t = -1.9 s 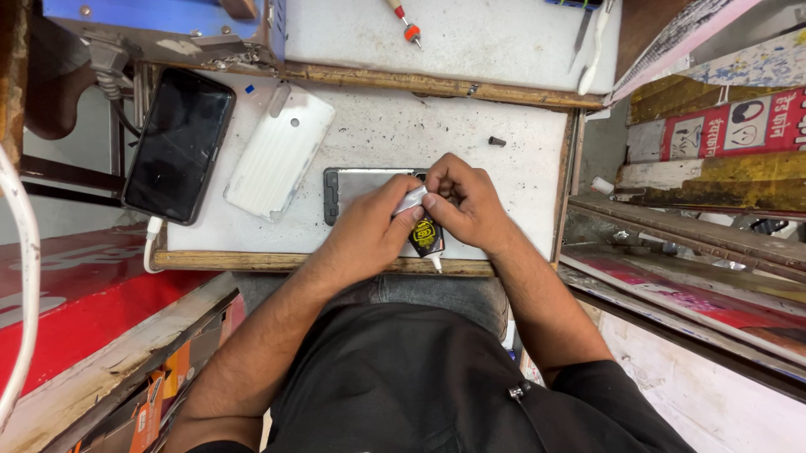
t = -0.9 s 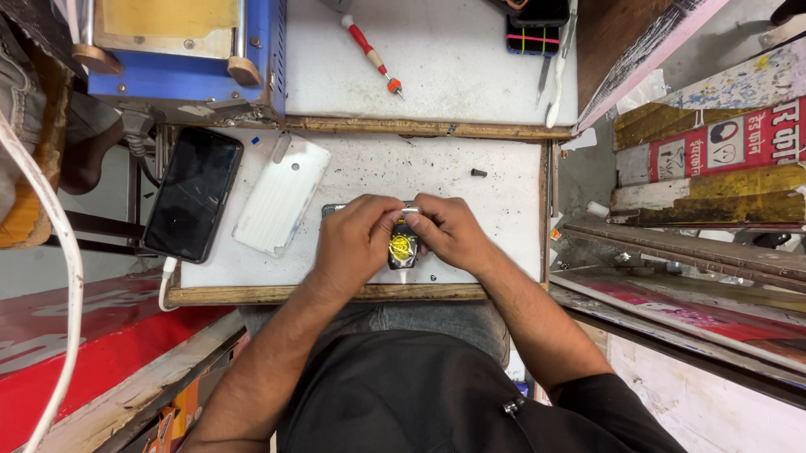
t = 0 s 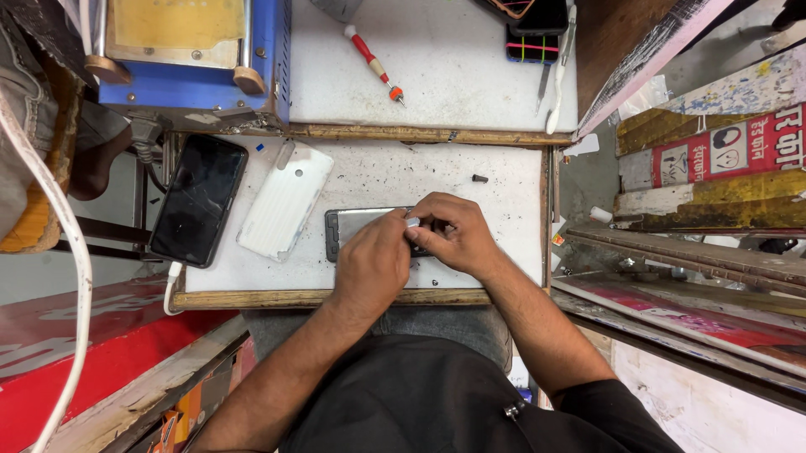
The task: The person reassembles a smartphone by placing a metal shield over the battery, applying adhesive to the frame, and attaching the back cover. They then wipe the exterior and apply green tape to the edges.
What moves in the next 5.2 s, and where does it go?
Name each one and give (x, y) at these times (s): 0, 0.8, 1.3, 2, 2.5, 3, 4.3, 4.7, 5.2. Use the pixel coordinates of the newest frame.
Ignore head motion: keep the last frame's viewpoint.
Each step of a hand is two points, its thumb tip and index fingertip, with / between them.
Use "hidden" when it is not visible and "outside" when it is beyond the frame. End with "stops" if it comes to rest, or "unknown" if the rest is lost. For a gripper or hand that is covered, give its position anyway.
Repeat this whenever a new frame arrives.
black and yellow glue tube: (414, 232) (298, 251) (302, 256) (313, 265) (313, 262) (309, 248) (326, 209) (341, 207) (367, 204)
left hand: (399, 233)/(402, 218) (309, 257)/(298, 235) (300, 262)/(299, 237) (309, 270)/(306, 255) (305, 265)/(305, 251) (304, 250)/(302, 237) (319, 213)/(318, 199) (337, 209)/(335, 196) (360, 207)/(361, 192)
right hand: (407, 233)/(410, 219) (418, 209)/(410, 202) (378, 261)/(366, 241) (369, 261)/(355, 237) (370, 260)/(354, 237) (385, 264)/(354, 234) (349, 287)/(355, 234) (349, 288)/(356, 233) (352, 296)/(361, 243)

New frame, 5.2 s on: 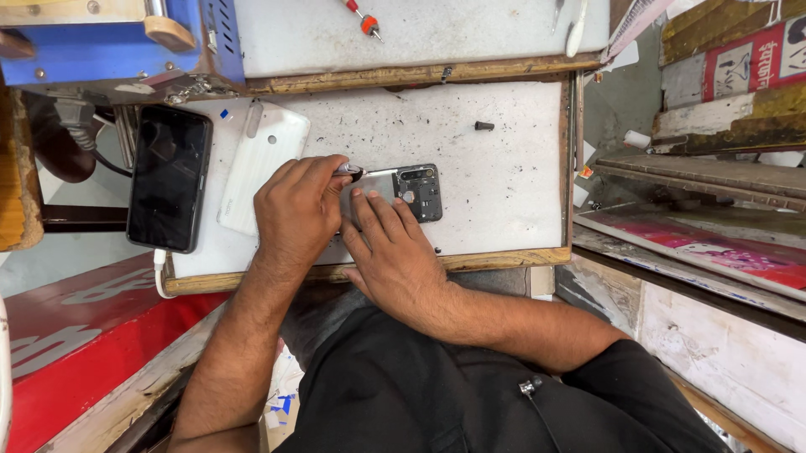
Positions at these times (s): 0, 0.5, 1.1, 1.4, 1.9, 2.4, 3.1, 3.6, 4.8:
black and yellow glue tube: (349, 171) (373, 166) (400, 161) (415, 160) (426, 171) (431, 188) (421, 216) (394, 222) (351, 236)
left hand: (341, 175)/(340, 158) (366, 170)/(366, 153) (392, 164)/(393, 149) (405, 160)/(408, 147) (421, 174)/(421, 158) (420, 193)/(427, 176) (410, 221)/(415, 205) (383, 227)/(387, 210) (345, 242)/(336, 228)
right hand: (344, 274)/(348, 215) (350, 283)/(356, 232) (356, 289)/(357, 232) (358, 293)/(358, 232) (362, 299)/(369, 270) (563, 184)/(550, 178) (487, 184)/(468, 174) (483, 184)/(465, 175) (421, 218)/(399, 214)

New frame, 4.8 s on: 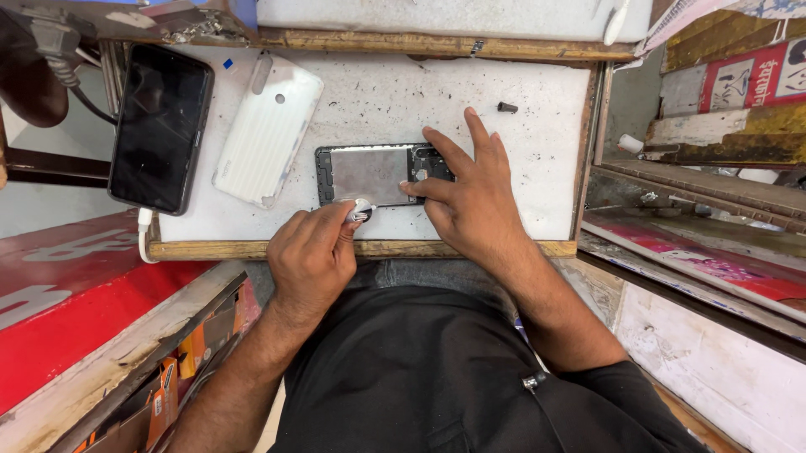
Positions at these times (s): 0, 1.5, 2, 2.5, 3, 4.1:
black and yellow glue tube: (360, 213) (293, 188) (294, 188) (331, 175) (362, 184) (447, 112)
small black glue cap: (506, 107) (506, 107) (506, 107) (506, 109) (425, 200) hidden
left hand: (353, 218)/(346, 203) (289, 195)/(279, 179) (288, 193)/(279, 177) (332, 187)/(335, 160) (353, 192)/(372, 166) (344, 175)/(305, 120)
right hand: (434, 200)/(411, 194) (434, 201)/(408, 193) (442, 202)/(416, 190) (503, 121)/(511, 106) (430, 208)/(435, 193) (484, 113)/(473, 125)

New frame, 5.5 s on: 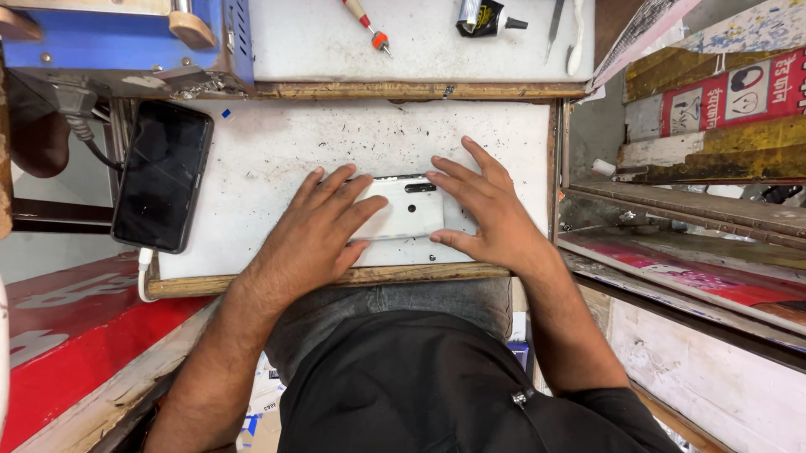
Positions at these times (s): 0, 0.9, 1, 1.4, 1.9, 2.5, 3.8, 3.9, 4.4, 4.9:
smartphone body with metal shield: (388, 181) hidden hidden hidden (376, 199) (385, 215) (358, 258) (346, 256) (326, 242) (392, 213)
white phone back cover: (384, 209) (382, 206) (382, 206) (384, 206) (392, 216) (398, 226) (396, 246) (388, 242) (362, 229) (411, 212)
left hand: (365, 245)/(382, 197) (364, 245)/(379, 187) (366, 244)/(377, 188) (368, 243)/(378, 202) (395, 218)/(382, 199) (397, 231)/(384, 216) (392, 253)/(378, 250) (391, 255)/(368, 241) (333, 236)/(320, 220) (289, 198)/(283, 207)
right hand: (433, 241)/(432, 177) (422, 236)/(424, 175) (422, 234)/(425, 175) (407, 234)/(407, 175) (408, 234)/(413, 191) (416, 225)/(418, 214) (403, 256)/(400, 235) (401, 248)/(400, 232) (404, 232)/(394, 217) (437, 207)/(423, 199)

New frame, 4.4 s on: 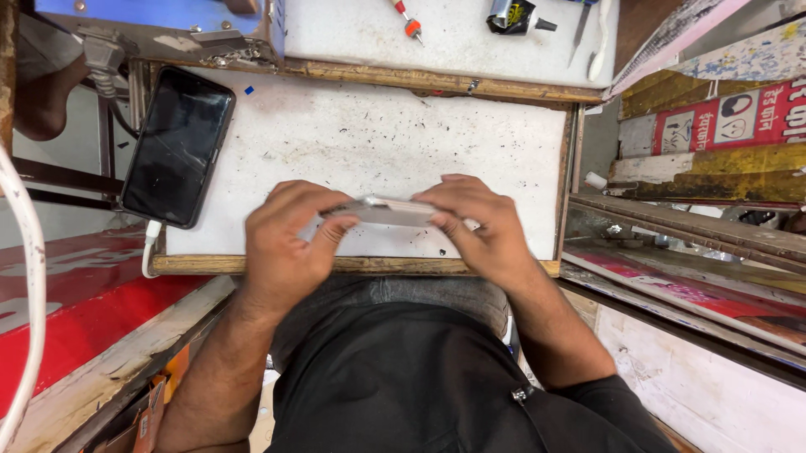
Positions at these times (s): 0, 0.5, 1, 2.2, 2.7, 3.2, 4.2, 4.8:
smartphone body with metal shield: (382, 209) (430, 192) (417, 205) (410, 221) (402, 203) (367, 205) (360, 201) (402, 184)
white phone back cover: (382, 214) (430, 201) (417, 213) (412, 224) (403, 206) (367, 208) (361, 208) (402, 188)
left hand: (360, 215)/(348, 199) (314, 175)/(307, 184) (412, 211)/(403, 198) (409, 237)/(387, 226) (396, 215)/(390, 200) (352, 196)/(347, 180) (330, 211)/(316, 189) (386, 191)/(374, 177)
right hand: (427, 218)/(417, 203) (460, 197)/(444, 188) (452, 220)/(443, 186) (438, 233)/(434, 197) (434, 200)/(434, 188) (413, 198)/(412, 188) (382, 202)/(384, 187) (417, 191)/(419, 177)

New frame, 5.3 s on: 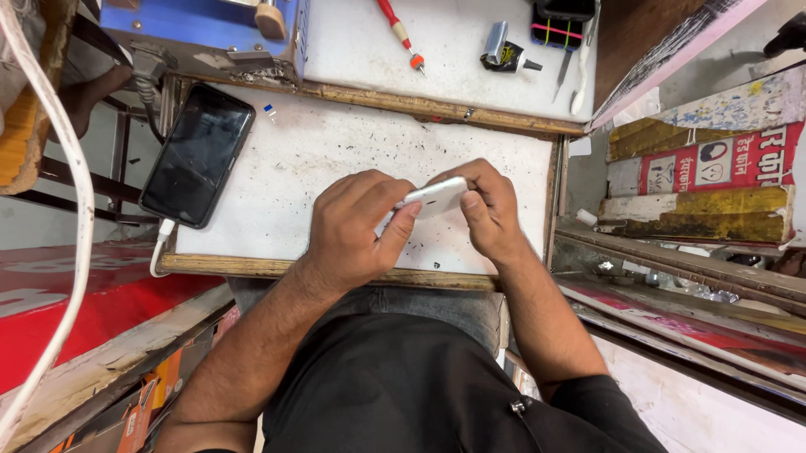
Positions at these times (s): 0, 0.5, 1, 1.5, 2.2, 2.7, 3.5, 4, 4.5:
smartphone body with metal shield: (428, 198) (427, 180) (430, 167) (405, 172) (405, 179) (326, 193) (368, 159) (390, 139) (383, 147)
white phone back cover: (429, 201) (430, 180) (435, 169) (407, 173) (408, 180) (328, 198) (369, 159) (390, 139) (383, 147)
left hand: (415, 204)/(408, 191) (431, 190)/(425, 181) (430, 196)/(411, 202) (398, 198)/(377, 201) (402, 203)/(379, 204) (331, 198)/(309, 182) (385, 162)/(374, 144) (401, 142)/(400, 127) (392, 147)/(398, 132)
right hand: (469, 197)/(450, 190) (474, 119)/(434, 140) (476, 113)/(438, 128) (399, 181)/(413, 140) (423, 155)/(420, 149) (391, 183)/(390, 176) (394, 172)/(381, 169) (438, 99)/(431, 116) outside

